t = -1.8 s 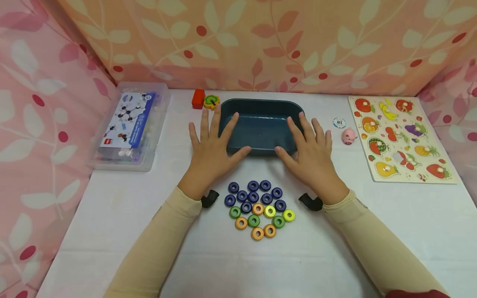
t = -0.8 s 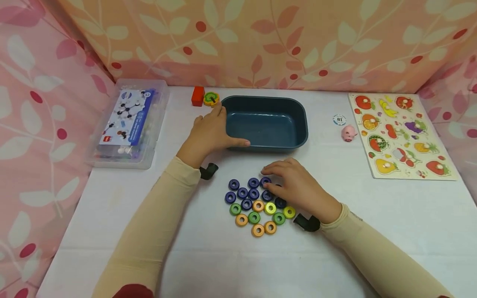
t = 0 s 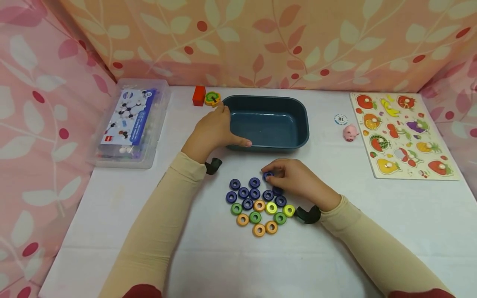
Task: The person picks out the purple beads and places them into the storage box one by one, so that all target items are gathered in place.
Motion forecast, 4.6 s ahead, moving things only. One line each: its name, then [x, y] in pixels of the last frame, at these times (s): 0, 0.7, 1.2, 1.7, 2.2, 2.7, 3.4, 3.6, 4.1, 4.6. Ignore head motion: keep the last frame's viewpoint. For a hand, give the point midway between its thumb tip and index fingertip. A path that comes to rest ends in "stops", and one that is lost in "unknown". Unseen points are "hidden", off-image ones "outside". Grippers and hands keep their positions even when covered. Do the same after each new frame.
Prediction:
purple ring bead: [268, 176] [265, 166] [253, 112] [241, 117] stops
purple ring bead: [278, 190] [278, 190] [278, 190] [278, 190] [278, 190] [278, 190] [277, 188] [275, 184] [262, 121] [250, 117]
right hand: [264, 177] [261, 167] [250, 111] [240, 114] [246, 108] [273, 167] [273, 190] [271, 184] [260, 118] [251, 113]

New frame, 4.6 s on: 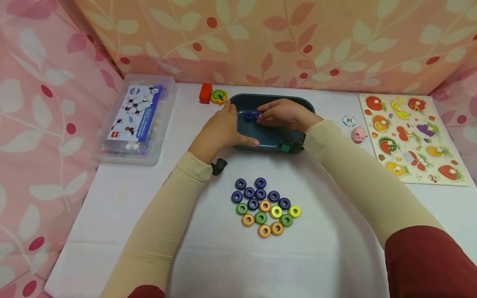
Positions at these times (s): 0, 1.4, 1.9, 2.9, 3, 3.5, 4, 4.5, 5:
purple ring bead: [260, 183] [260, 183] [260, 182] [271, 113] stops
right hand: [259, 112] [259, 177] [258, 182] [266, 105] [266, 106] [266, 109] [279, 128] [271, 194] [270, 192]

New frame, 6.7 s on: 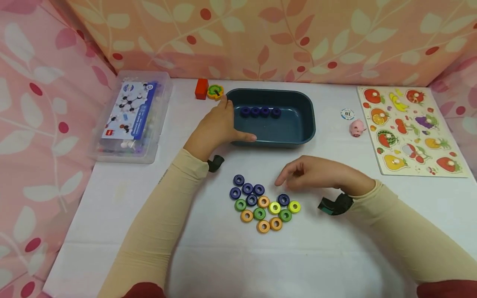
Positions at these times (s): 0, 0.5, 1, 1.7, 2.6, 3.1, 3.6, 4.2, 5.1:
purple ring bead: [283, 199] [280, 196] [283, 157] [276, 121] stops
purple ring bead: [259, 190] [259, 190] [259, 190] [259, 190] [259, 190] [258, 189] [260, 187] [266, 116] [265, 118]
right hand: [281, 188] [276, 198] [279, 153] [272, 116] [259, 173] [252, 184] [255, 180] [263, 109] [264, 128]

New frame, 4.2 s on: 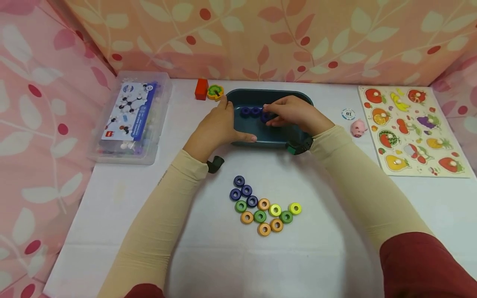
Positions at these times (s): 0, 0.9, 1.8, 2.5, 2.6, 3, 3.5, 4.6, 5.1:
purple ring bead: [239, 181] [239, 181] [244, 177] [261, 120] [256, 119] stops
purple ring bead: [247, 190] [247, 190] [247, 190] [247, 190] [247, 190] [247, 190] [247, 190] [261, 158] [246, 118]
right hand: [263, 110] [264, 128] [241, 179] [259, 115] [255, 112] [253, 113] [262, 121] [260, 155] [245, 115]

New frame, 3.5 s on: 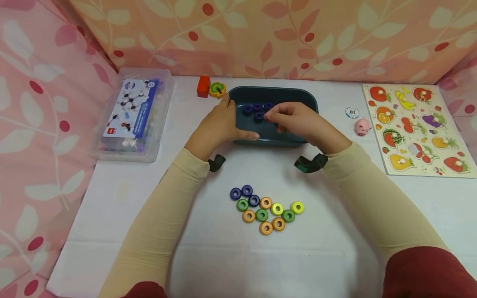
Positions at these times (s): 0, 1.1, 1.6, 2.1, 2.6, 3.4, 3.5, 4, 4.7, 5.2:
purple ring bead: [247, 190] [264, 156] [249, 116] stops
purple ring bead: [236, 194] [236, 194] [236, 194] [236, 194] [236, 194] [247, 184] [253, 172] [279, 126] stops
right hand: [264, 119] [262, 154] [247, 113] [249, 110] [248, 166] [242, 186] [249, 171] [275, 119] [275, 126] [248, 200]

